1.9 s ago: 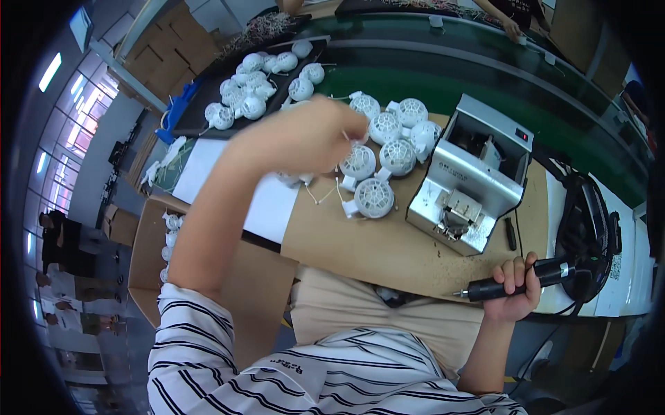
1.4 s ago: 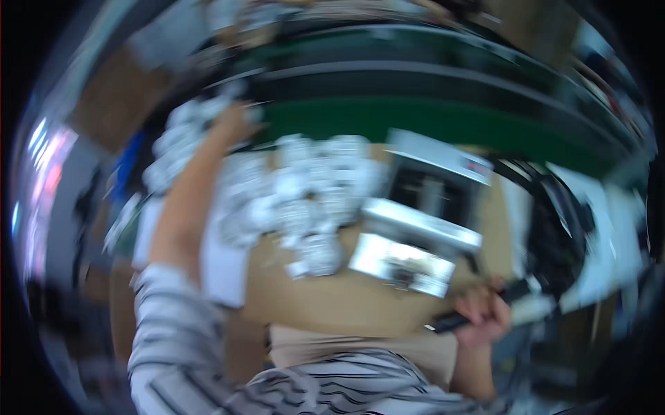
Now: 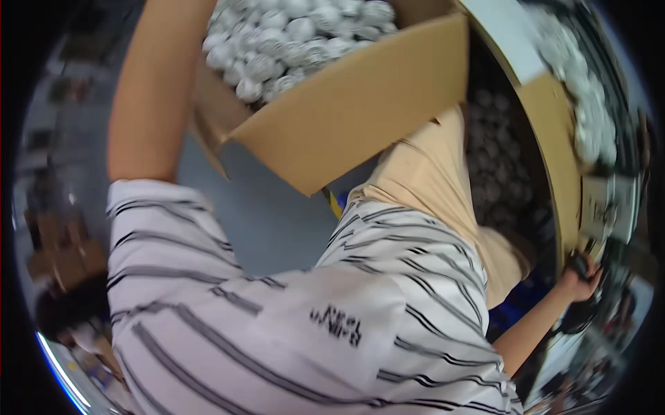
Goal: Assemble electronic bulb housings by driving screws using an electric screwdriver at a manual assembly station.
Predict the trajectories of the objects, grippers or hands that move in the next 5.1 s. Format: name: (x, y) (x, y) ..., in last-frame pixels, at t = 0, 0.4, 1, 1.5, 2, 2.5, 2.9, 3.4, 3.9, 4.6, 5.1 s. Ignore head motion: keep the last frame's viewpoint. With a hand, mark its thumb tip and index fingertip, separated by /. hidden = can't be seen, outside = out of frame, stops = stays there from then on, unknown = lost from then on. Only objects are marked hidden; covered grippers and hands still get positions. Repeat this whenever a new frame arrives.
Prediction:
black electric screwdriver: (580, 267) (594, 258) (577, 261) (576, 275) (578, 276) (579, 275) (582, 277) (640, 266) (636, 264) (637, 244) (634, 236)
white bulb housing: (584, 149) (584, 149) (584, 149) (584, 149) (584, 149) (584, 149) (587, 160) (571, 188) stops
pair of white bulb housings: hidden hidden (108, 89) (577, 61) (567, 72) stops
right hand: (598, 267)/(596, 271) (608, 256)/(606, 261) (596, 262)/(594, 266) (585, 276)/(590, 270) (584, 279)/(589, 270) (586, 276)/(590, 268) (591, 284)/(595, 276) (644, 249)/(649, 249) (640, 245)/(647, 246) unknown

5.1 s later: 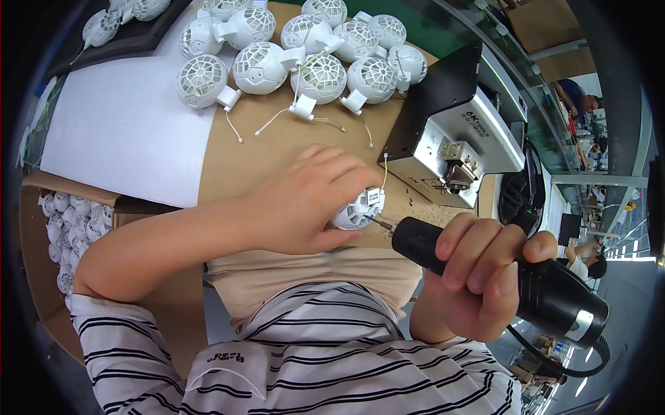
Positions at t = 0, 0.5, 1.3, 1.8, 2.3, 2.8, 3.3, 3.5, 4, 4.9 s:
black electric screwdriver: (499, 275) (523, 302) (536, 274) (489, 275) (489, 273) (530, 255) (491, 223) (492, 224) (566, 277) (542, 273)
white bulb housing: (355, 207) (353, 206) (348, 206) (349, 203) (353, 202) (242, 250) hidden hidden hidden hidden
white bulb housing: (199, 38) (199, 38) (199, 38) (199, 38) (199, 38) (199, 38) (199, 38) (195, 29) (356, 201) (354, 201)
left hand: (350, 226)/(376, 186) (349, 223)/(376, 184) (348, 226)/(376, 192) (349, 223)/(379, 186) (354, 220)/(381, 184) (248, 272)/(255, 219) (172, 138)/(171, 86) (193, 108)/(206, 68) (341, 234)/(360, 171) (341, 226)/(362, 176)
right hand: (499, 274)/(546, 243) (528, 309)/(561, 300) (543, 259)/(575, 237) (500, 276)/(549, 247) (484, 271)/(532, 250) (546, 259)/(555, 240) (505, 210)/(506, 204) (504, 211)/(505, 201) (573, 256)/(596, 239) (550, 240)/(577, 233)

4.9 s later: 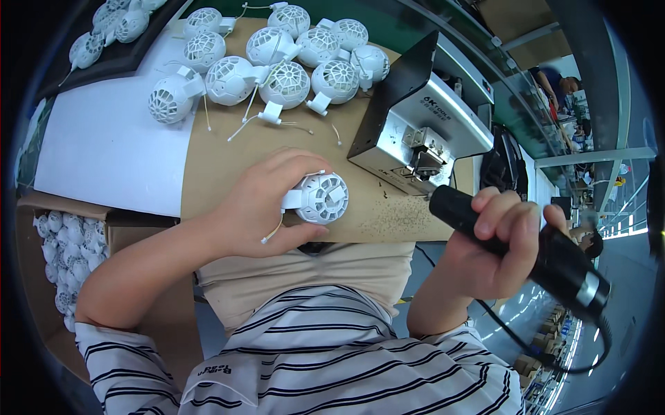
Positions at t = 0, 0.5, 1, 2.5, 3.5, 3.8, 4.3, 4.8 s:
black electric screwdriver: (519, 245) (521, 236) (496, 254) (514, 243) (455, 267) (441, 269) (486, 292) (492, 214)
white bulb housing: (321, 197) (320, 198) (321, 198) (317, 204) (313, 212) (313, 212) (325, 212) (316, 207)
left hand: (314, 224)/(328, 173) (314, 224)/(327, 173) (314, 222)/(329, 174) (313, 232)/(341, 194) (313, 234)/(343, 194) (315, 233)/(341, 192) (316, 242)/(340, 199) (296, 260)/(304, 215)
right hand: (522, 210)/(550, 197) (513, 187)/(539, 178) (512, 232)/(543, 202) (505, 207)/(533, 199) (482, 273)/(524, 235) (465, 279)/(501, 243) (436, 289)/(481, 267) (501, 217)/(500, 201)

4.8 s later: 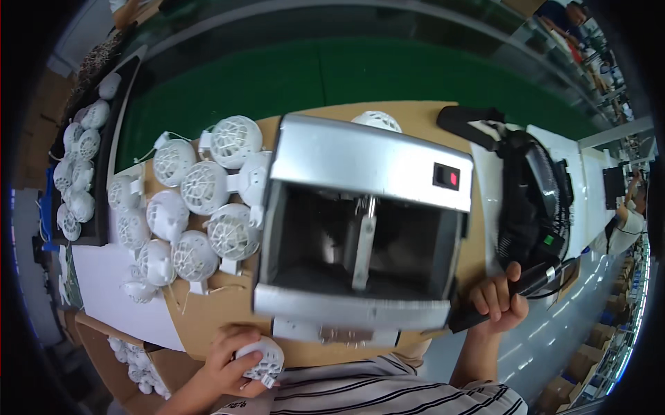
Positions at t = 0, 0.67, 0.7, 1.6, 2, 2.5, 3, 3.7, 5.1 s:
black electric screwdriver: (507, 296) (507, 288) (507, 287) (509, 289) (496, 290) (495, 284) (499, 279) (514, 370) outside
white bulb housing: (261, 360) (254, 383) (255, 383) (258, 383) (258, 369) hidden hidden hidden hidden
white bulb housing: (194, 255) (194, 255) (194, 255) (194, 255) (194, 255) (194, 255) (194, 255) (234, 358) (281, 342)
left hand: (275, 377)/(265, 352) (264, 386)/(258, 365) (264, 386)/(258, 365) (268, 387)/(256, 364) (286, 382)/(255, 379) (297, 324)/(278, 303) (240, 397)/(239, 375) (247, 372)/(231, 332) (295, 356)/(281, 331)
right hand: (518, 298)/(520, 274) (514, 288)/(511, 271) (514, 288)/(512, 271) (517, 291)/(514, 271) (520, 272)/(516, 261) (516, 265)/(515, 262) (519, 259)/(515, 255) (545, 360)/(550, 353) outside

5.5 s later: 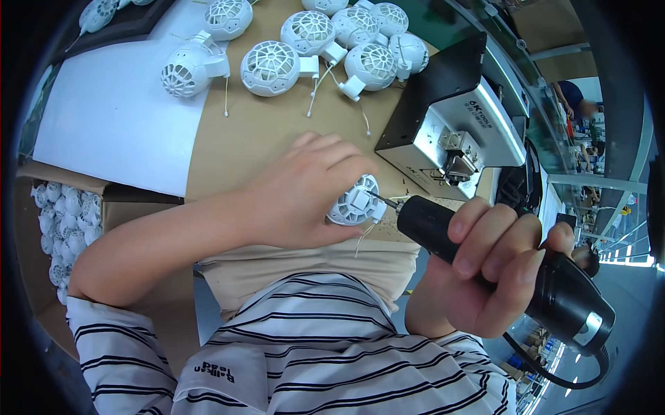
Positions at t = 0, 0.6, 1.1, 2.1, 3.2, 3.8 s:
black electric screwdriver: (501, 265) (516, 322) (569, 276) (503, 286) (523, 268) (483, 228)
white bulb housing: (352, 199) (356, 213) (351, 202) (356, 197) (333, 287) hidden
left hand: (350, 225)/(373, 176) (350, 229)/(374, 189) (345, 224)/(378, 179) (349, 217)/(378, 173) (324, 295)/(350, 260) (289, 215)/(298, 201)
right hand: (530, 269)/(568, 231) (514, 328)/(547, 318) (578, 253)/(611, 230) (533, 297)/(578, 257) (538, 269)/(554, 249) (500, 219)/(507, 206)

